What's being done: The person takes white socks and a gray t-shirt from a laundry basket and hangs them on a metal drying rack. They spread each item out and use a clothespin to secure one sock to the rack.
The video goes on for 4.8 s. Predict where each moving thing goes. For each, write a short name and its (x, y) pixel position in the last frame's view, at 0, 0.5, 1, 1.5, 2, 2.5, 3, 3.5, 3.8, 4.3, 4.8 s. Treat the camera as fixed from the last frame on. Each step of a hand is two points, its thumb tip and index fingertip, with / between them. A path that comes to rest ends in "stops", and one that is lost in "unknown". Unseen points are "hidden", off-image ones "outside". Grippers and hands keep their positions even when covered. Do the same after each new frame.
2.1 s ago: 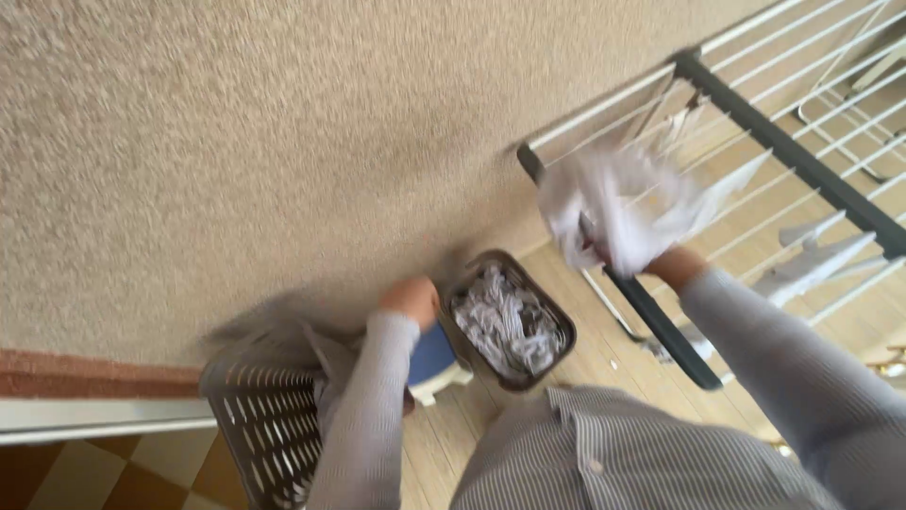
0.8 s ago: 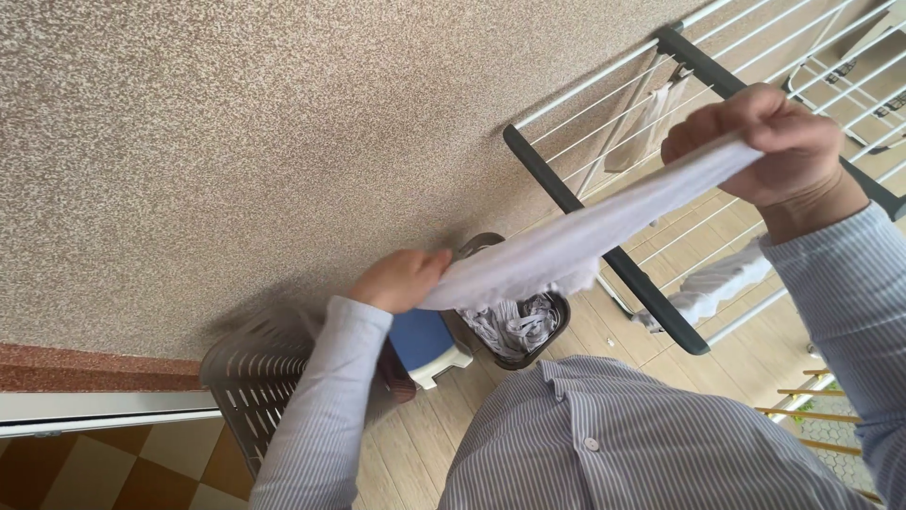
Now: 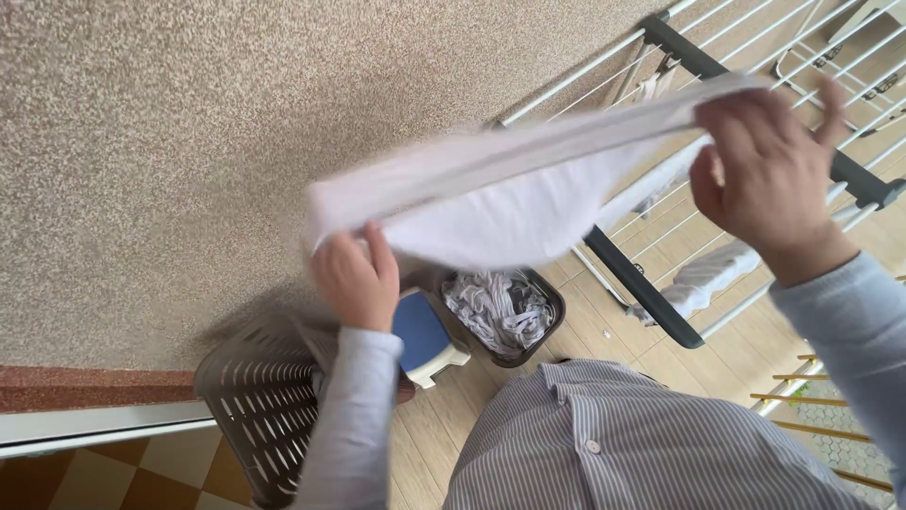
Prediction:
white cloth garment: (517, 191) (478, 122) (593, 223) (663, 253) (636, 243) (597, 201) (776, 191) outside outside outside outside
left hand: (389, 229)/(376, 240) (411, 276)/(396, 302) (469, 227)/(467, 209) (572, 284)/(573, 277) (628, 268)/(622, 260) (584, 171)/(563, 172) (584, 168)/(582, 178) (827, 220)/(786, 190) outside outside outside
right hand: (695, 168)/(675, 135) (663, 205)/(665, 176) (774, 161)/(749, 147) (759, 311)/(759, 316) (650, 214)/(642, 202) (672, 181)/(671, 174) outside outside outside outside outside

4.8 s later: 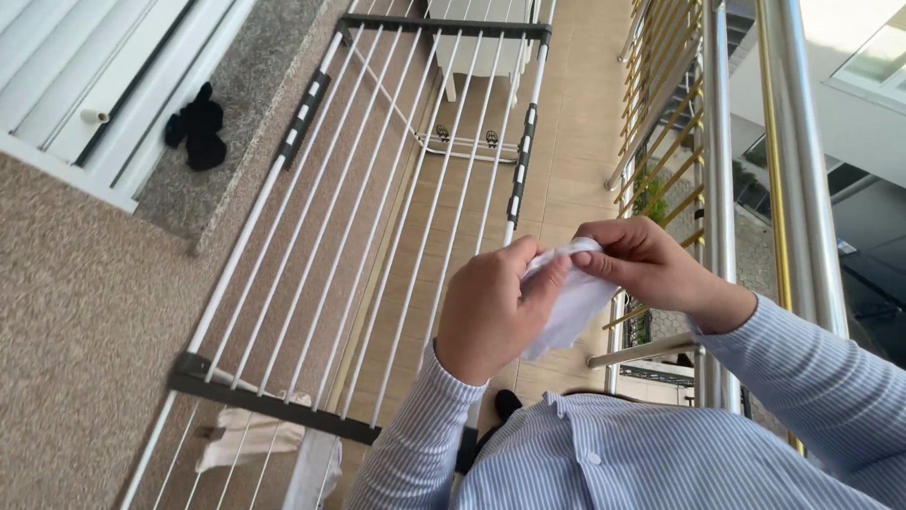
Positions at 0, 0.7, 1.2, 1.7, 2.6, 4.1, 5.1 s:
white cloth garment: (569, 297) outside outside outside outside outside outside
left hand: (566, 267)/(551, 268) outside outside outside outside outside outside
right hand: (576, 260)/(576, 282) (665, 1)/(668, 11) outside outside outside outside outside

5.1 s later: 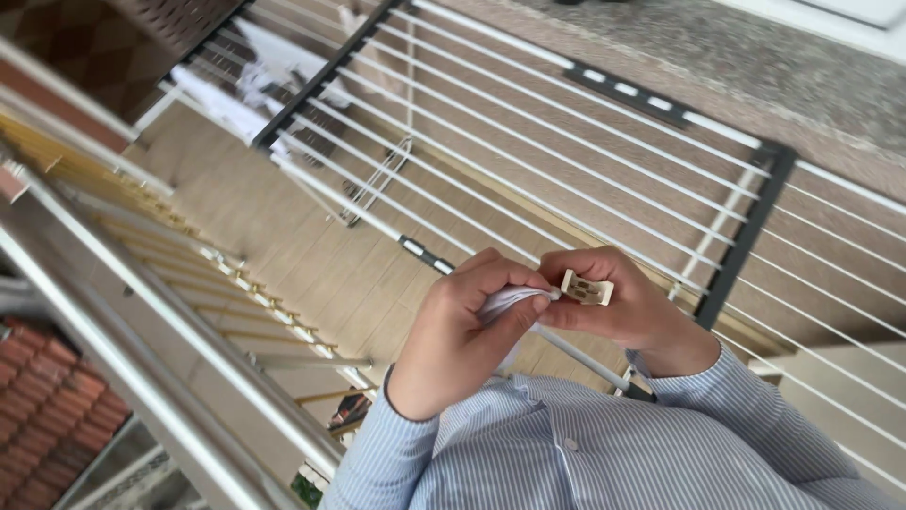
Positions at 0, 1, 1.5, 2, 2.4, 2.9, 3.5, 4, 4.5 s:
white cloth garment: (512, 302) (207, 146) (149, 118) outside outside outside (326, 5) (349, 18) (366, 43)
cream clothespin: (586, 289) (199, 77) (145, 25) outside hidden hidden hidden outside outside
left hand: (547, 304)/(551, 287) (80, 79)/(94, 73) (25, 15)/(36, 17) outside outside outside outside outside outside
right hand: (534, 315)/(537, 303) (134, 87)/(148, 92) (93, 32)/(95, 30) outside (150, 26)/(173, 25) outside outside outside outside

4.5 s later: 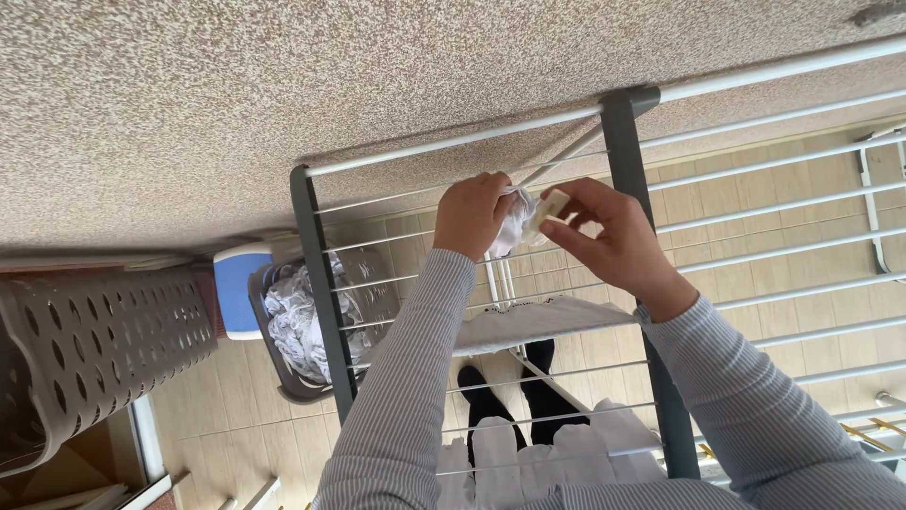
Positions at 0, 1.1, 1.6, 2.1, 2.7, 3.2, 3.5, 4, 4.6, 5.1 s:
white cloth garment: (511, 222) (481, 228) stops
cream clothespin: (546, 213) (490, 220) stops
left hand: (511, 199)/(504, 191) (343, 419)/(347, 405) outside outside outside outside outside outside (52, 377)/(54, 363) (89, 360)/(96, 354)
right hand: (539, 226)/(540, 200) (618, 326)/(625, 288) outside outside outside outside outside (178, 439)/(180, 430) (254, 333)/(258, 310) (260, 314)/(271, 303)

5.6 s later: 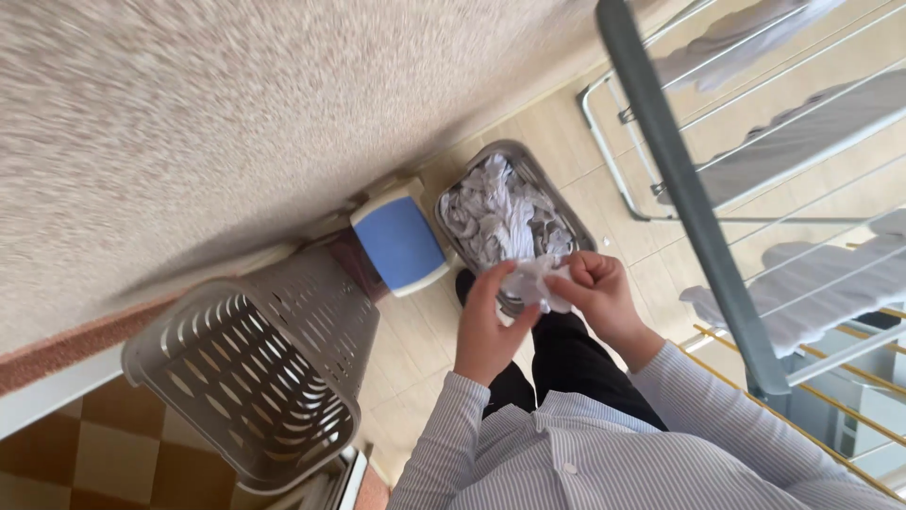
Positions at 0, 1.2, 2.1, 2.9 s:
white cloth garment: (535, 283) outside (756, 469) (649, 367)
left hand: (535, 303)/(516, 266) outside (589, 478)/(604, 449) (396, 379)/(389, 365)
right hand: (538, 281)/(589, 288) outside outside outside

